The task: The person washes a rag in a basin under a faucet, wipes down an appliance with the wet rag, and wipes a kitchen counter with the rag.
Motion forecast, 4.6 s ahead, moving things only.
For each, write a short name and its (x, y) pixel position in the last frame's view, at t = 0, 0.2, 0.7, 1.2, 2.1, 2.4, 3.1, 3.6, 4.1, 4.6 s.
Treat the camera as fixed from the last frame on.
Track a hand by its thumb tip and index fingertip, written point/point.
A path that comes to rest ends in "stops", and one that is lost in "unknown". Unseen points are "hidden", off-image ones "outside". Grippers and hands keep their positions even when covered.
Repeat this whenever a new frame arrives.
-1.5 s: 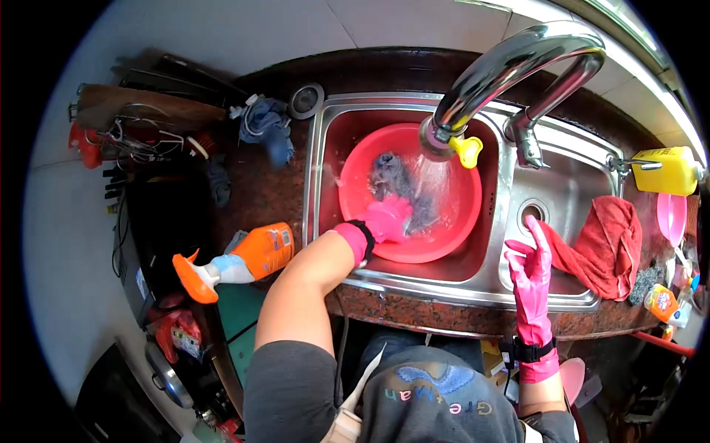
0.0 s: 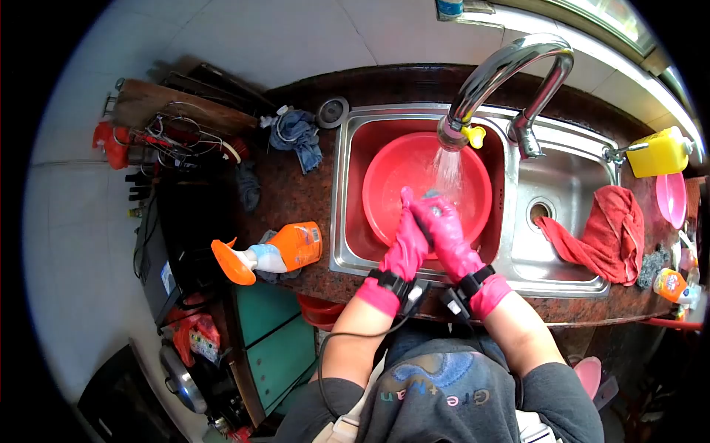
blue-gray rag: (427, 213) (431, 207) (430, 178) (430, 177) (422, 205) (431, 190) (436, 199) (430, 230) (438, 197) (440, 199)
left hand: (409, 190)/(436, 186) (446, 202)/(445, 184) (426, 197)/(411, 179) (441, 222)/(438, 197) (395, 225)/(393, 220) (413, 209)/(412, 194) (417, 213)/(427, 201) (438, 228)/(442, 226) (410, 177)/(409, 183) (427, 187)/(430, 189)
right hand: (415, 201)/(417, 199) (412, 213)/(417, 218) (460, 188)/(476, 160) (495, 236)/(513, 199) (477, 200)/(471, 183) (480, 196)/(475, 188) (500, 258)/(502, 223) (488, 259)/(489, 225) (503, 263)/(511, 233) (488, 246)/(493, 207)

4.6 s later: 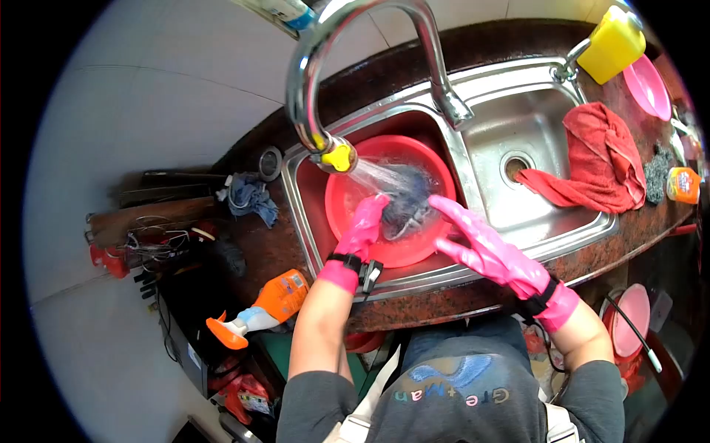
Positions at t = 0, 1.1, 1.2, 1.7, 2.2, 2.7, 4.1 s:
blue-gray rag: (404, 199) (382, 215) (402, 223) (373, 227) (366, 191) (384, 182) (371, 198)
left hand: (382, 196)/(389, 195) (383, 203)/(396, 194) (398, 203)/(404, 197) (385, 223)/(397, 225) (353, 224)/(331, 214) (404, 211)/(391, 185) (409, 226)/(396, 209)
right hand: (441, 244)/(432, 200) (368, 231)/(373, 228) (380, 205)/(384, 210) (361, 256)/(378, 254) (398, 198)/(401, 162) (453, 236)/(450, 189) (452, 162)/(451, 112)

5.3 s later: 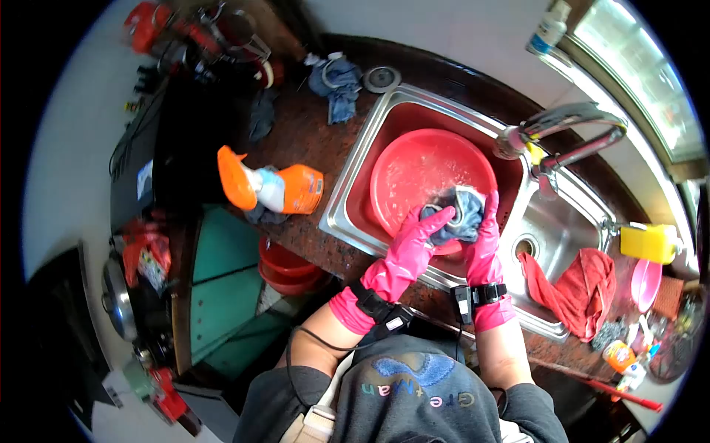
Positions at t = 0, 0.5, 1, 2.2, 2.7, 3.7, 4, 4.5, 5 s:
blue-gray rag: (457, 215) (447, 229) (458, 222) (459, 218) (490, 292) (417, 214) (340, 315) (253, 367) hidden
left hand: (441, 207)/(443, 201) (415, 191)/(455, 207) (461, 228)/(476, 220) (467, 230)/(464, 208) (479, 305)/(494, 293) (405, 223)/(411, 220) (345, 343)/(333, 324) (306, 432)/(285, 424) outside
right hand: (491, 193)/(466, 188) (429, 228)/(444, 200) (477, 189)/(455, 176) (447, 192)/(449, 167) (447, 234)/(449, 215) (404, 198)/(405, 177) (344, 325)/(332, 297) (241, 376)/(235, 353) (214, 328)/(214, 315)

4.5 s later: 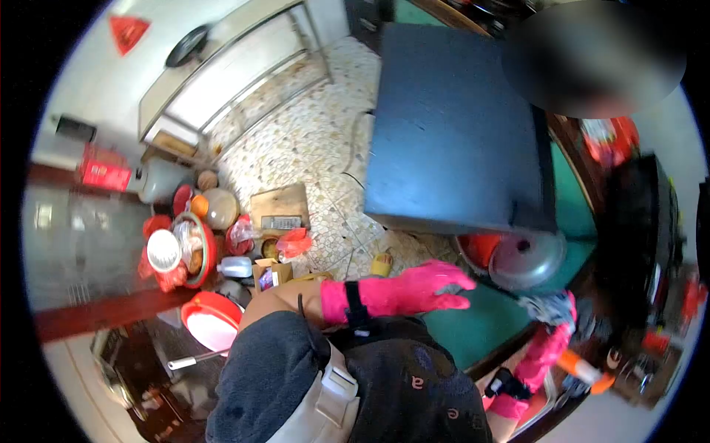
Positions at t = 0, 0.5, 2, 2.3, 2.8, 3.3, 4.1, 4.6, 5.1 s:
blue-gray rag: (548, 309) hidden (507, 107) (483, 85) (425, 123) (534, 84) (458, 87) (412, 122) (372, 177)
black glass cabinet door with sticker: (544, 161) (544, 161) (544, 161) (544, 161) (544, 161) (544, 161) (378, 66) (357, 93) (269, 115)
left hand: (457, 313)/(477, 287) (378, 201)/(355, 166) (309, 16)/(299, 10) (364, 56)/(352, 33) (395, 89)/(387, 55) (360, 97)/(333, 75) (300, 19)/(302, 8) (297, 21)/(297, 11) (227, 85)/(260, 97)
right hand: (565, 325)/(563, 294) (553, 203)/(551, 195) (550, 101)/(524, 105) (484, 52)/(486, 43) (438, 123)/(433, 115) (537, 70)/(527, 67) (485, 63)/(481, 64) (453, 102)/(451, 106) (395, 166)/(384, 178)

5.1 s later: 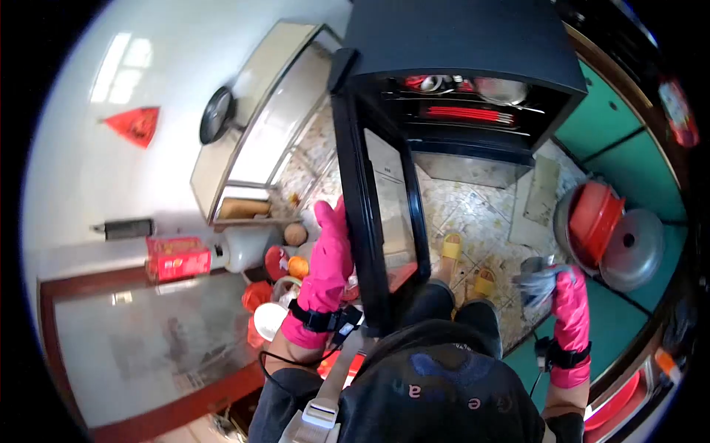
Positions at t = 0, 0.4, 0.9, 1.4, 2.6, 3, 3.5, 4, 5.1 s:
blue-gray rag: (537, 281) (365, 249) (320, 93) (364, 268) (521, 165) (545, 173) (406, 180) (423, 261) (533, 175)
black glass cabinet door with sticker: (379, 205) (365, 184) (358, 199) (356, 199) (342, 200) (354, 208) (344, 223) (347, 225) (469, 117)
left hand: (317, 199)/(359, 188) (380, 326)/(344, 275) (362, 312)/(337, 270) (346, 306)/(321, 283) (373, 268)/(380, 267) (385, 258)/(399, 258) (382, 263)/(403, 262) (395, 276)/(411, 274) (498, 194)/(500, 184)
right hand: (563, 272)/(546, 275) (384, 317)/(357, 300) (324, 106)/(316, 92) (370, 278)/(362, 270) (523, 178)/(518, 171) (554, 161)/(550, 153) (410, 153)/(415, 173) (417, 253)/(413, 256) (529, 173)/(537, 156)

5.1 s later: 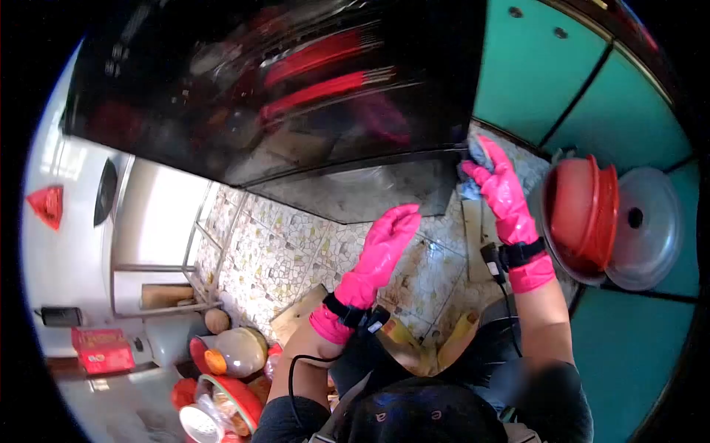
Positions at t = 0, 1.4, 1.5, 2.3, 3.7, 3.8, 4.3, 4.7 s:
blue-gray rag: (474, 168) (324, 339) (338, 294) (397, 192) (502, 200) (514, 212) (416, 236) (372, 256)
black cabinet door with large glass window: (355, 188) (308, 274) (304, 275) (290, 298) (359, 228) (349, 214) stops
left hand: (417, 223)/(417, 205) (338, 360)/(324, 353) (346, 368)/(333, 363) (368, 375)/(359, 376) (457, 264)/(413, 232) (460, 254)/(425, 216) (401, 242)/(384, 220) (373, 255)/(359, 223)
right hand: (465, 166)/(472, 134) (339, 347)/(322, 345) (347, 302)/(333, 293) (399, 200)/(389, 194) (508, 188)/(504, 171) (543, 194)/(510, 187) (445, 220)/(437, 193) (400, 250)/(377, 217)

